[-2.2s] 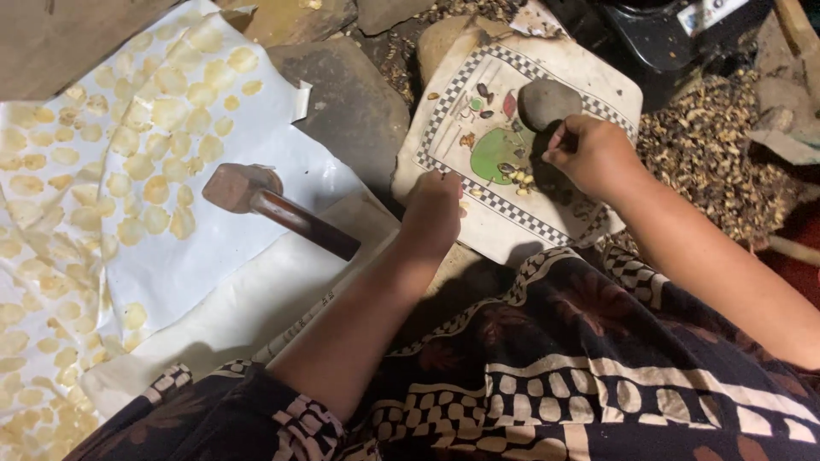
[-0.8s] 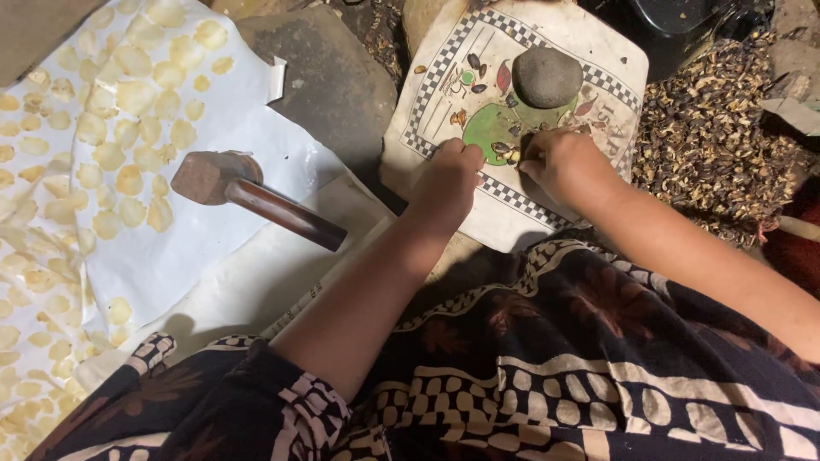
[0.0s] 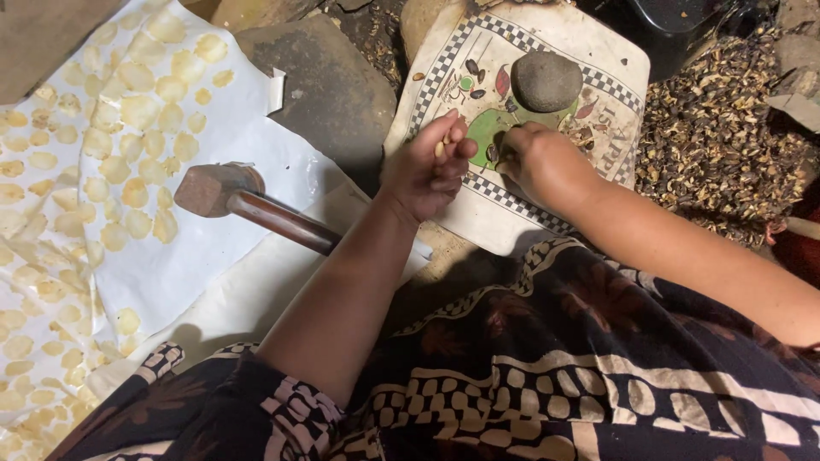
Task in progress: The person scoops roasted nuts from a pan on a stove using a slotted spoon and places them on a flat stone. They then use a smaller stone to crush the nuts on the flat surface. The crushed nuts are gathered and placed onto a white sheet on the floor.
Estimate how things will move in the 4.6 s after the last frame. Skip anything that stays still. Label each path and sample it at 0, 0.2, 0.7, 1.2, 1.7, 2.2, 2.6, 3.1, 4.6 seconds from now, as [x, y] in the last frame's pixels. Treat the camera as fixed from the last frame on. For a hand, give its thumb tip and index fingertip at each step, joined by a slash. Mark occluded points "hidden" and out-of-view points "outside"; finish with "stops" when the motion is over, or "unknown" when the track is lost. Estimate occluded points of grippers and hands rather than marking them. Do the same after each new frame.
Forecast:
metal hammer with brown handle: [240, 204] [240, 204] [240, 204] [240, 204] [240, 204] [240, 204] [269, 180] [204, 58] [194, 72]
handful of pale yellow nut kernels: [441, 150] [456, 150] [486, 177] [445, 151] [452, 132] outside hidden hidden hidden
left hand: [457, 110]/[464, 132] [461, 117]/[470, 135] [480, 150]/[502, 152] [440, 117]/[460, 128] [461, 93]/[468, 105] outside [223, 124]/[220, 113] [230, 107]/[228, 103] [188, 171]/[168, 161]
right hand: [501, 173]/[503, 161] [526, 154]/[526, 150] [548, 157]/[544, 151] [532, 138]/[534, 128] [595, 96]/[593, 89] [239, 245]/[263, 210] [256, 201]/[291, 185] [201, 73]/[227, 57] [187, 103]/[220, 85]

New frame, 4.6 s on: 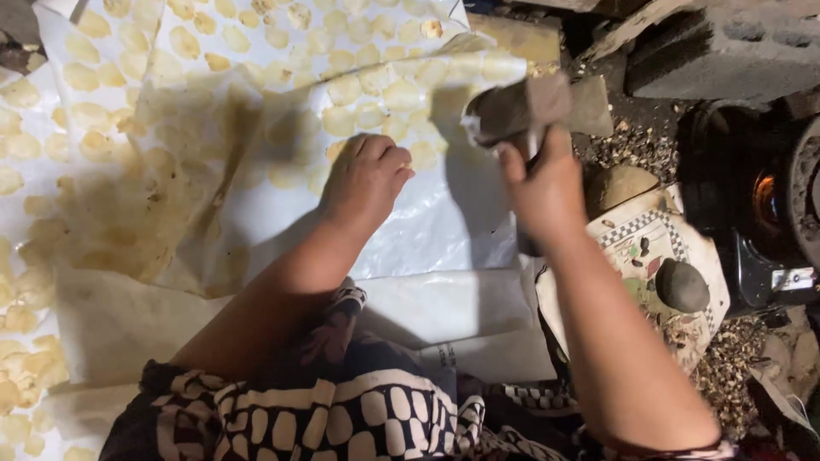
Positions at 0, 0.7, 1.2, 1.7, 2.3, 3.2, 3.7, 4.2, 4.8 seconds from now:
metal hammer with brown handle: [528, 138] [519, 200] [538, 195] [651, 196] [547, 164] [479, 194] [478, 196] [565, 189] [459, 200]
left hand: [409, 175]/[408, 161] [455, 176]/[459, 161] [414, 169]/[411, 161] [459, 187]/[459, 191] [389, 176]/[394, 164] [404, 173]/[406, 150] [378, 178]/[382, 172] [417, 190]/[423, 164] [368, 190]/[359, 172]
right hand: [500, 152]/[526, 155] [512, 209]/[533, 212] [516, 195]/[544, 194] [584, 199]/[594, 212] [516, 181]/[535, 181] [469, 203]/[493, 197] [465, 208]/[489, 203] [514, 209]/[513, 217] [450, 214]/[477, 207]

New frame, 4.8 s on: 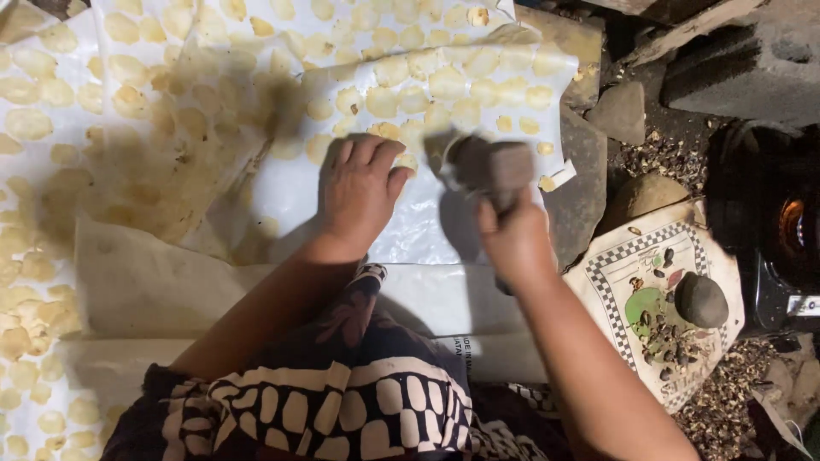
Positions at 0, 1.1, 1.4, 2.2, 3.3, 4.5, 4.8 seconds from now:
metal hammer with brown handle: [498, 190] [495, 156] [462, 192] [436, 213] [511, 193] [493, 200] [493, 200]
small pale nut chip piece: hidden hidden hidden hidden hidden [573, 161] [622, 112]
left hand: [407, 171]/[400, 151] [380, 174]/[379, 171] [371, 174]/[365, 170] [358, 192]/[360, 173] [406, 219]/[384, 166] stops
right hand: [488, 203]/[515, 198] [478, 180]/[502, 182] [449, 215]/[478, 201] [428, 235]/[457, 223] [489, 211]/[515, 206] [570, 162]/[576, 164] [631, 93]/[626, 101]

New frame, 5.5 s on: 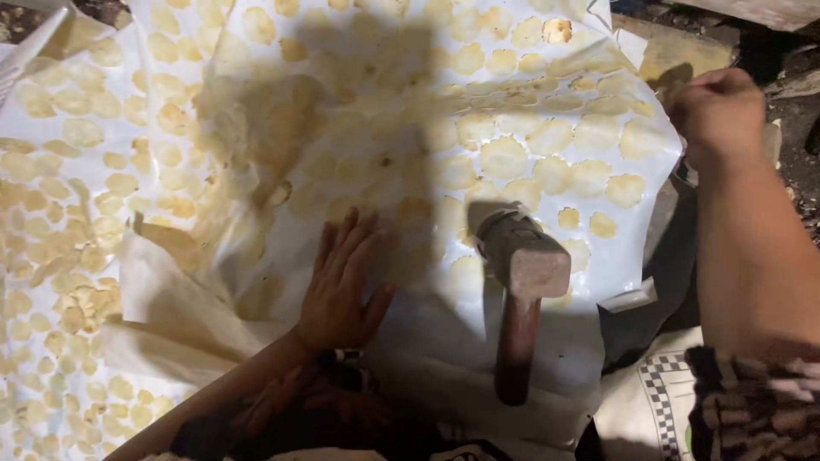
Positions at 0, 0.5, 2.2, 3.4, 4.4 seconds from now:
left hand: [389, 283]/[380, 235] [401, 234]/[401, 213] outside outside outside
right hand: [671, 88]/[698, 87] outside outside outside outside

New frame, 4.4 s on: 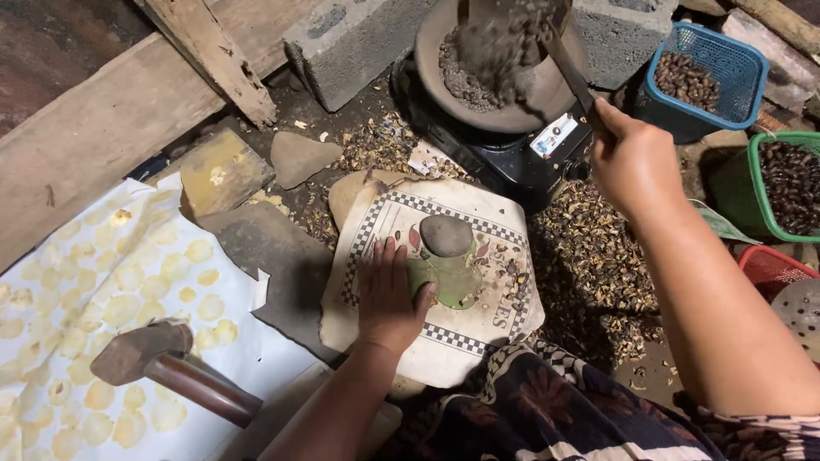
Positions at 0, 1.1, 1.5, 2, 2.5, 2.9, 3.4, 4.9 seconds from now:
slotted metal spoon with yellow markings: [545, 45] [524, 85] [541, 38] [537, 63] [538, 80] [538, 80] [574, 45] [537, 46]
right hand: [605, 142]/[597, 104] [568, 148]/[557, 136] [584, 153]/[581, 109] [564, 144]/[563, 123] [591, 175]/[596, 175] [612, 139]/[614, 151] [606, 123]/[607, 85] [568, 152]/[575, 134]

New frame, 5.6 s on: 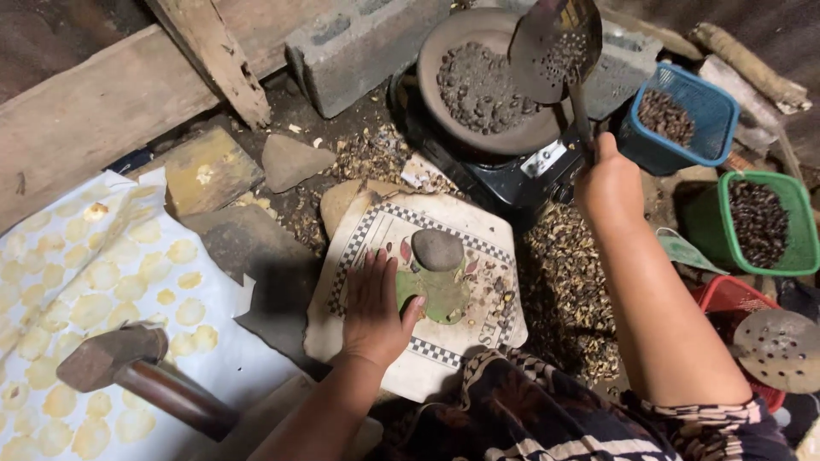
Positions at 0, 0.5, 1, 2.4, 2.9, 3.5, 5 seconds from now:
slotted metal spoon with yellow markings: [566, 70] [548, 61] [539, 75] [496, 104] [533, 99] [517, 91] [516, 113]
right hand: [587, 168]/[595, 150] [572, 169]/[578, 143] [575, 167]/[576, 145] [558, 187]/[552, 168] [573, 178]/[574, 163] [554, 190]/[556, 168] [572, 191]/[569, 175]

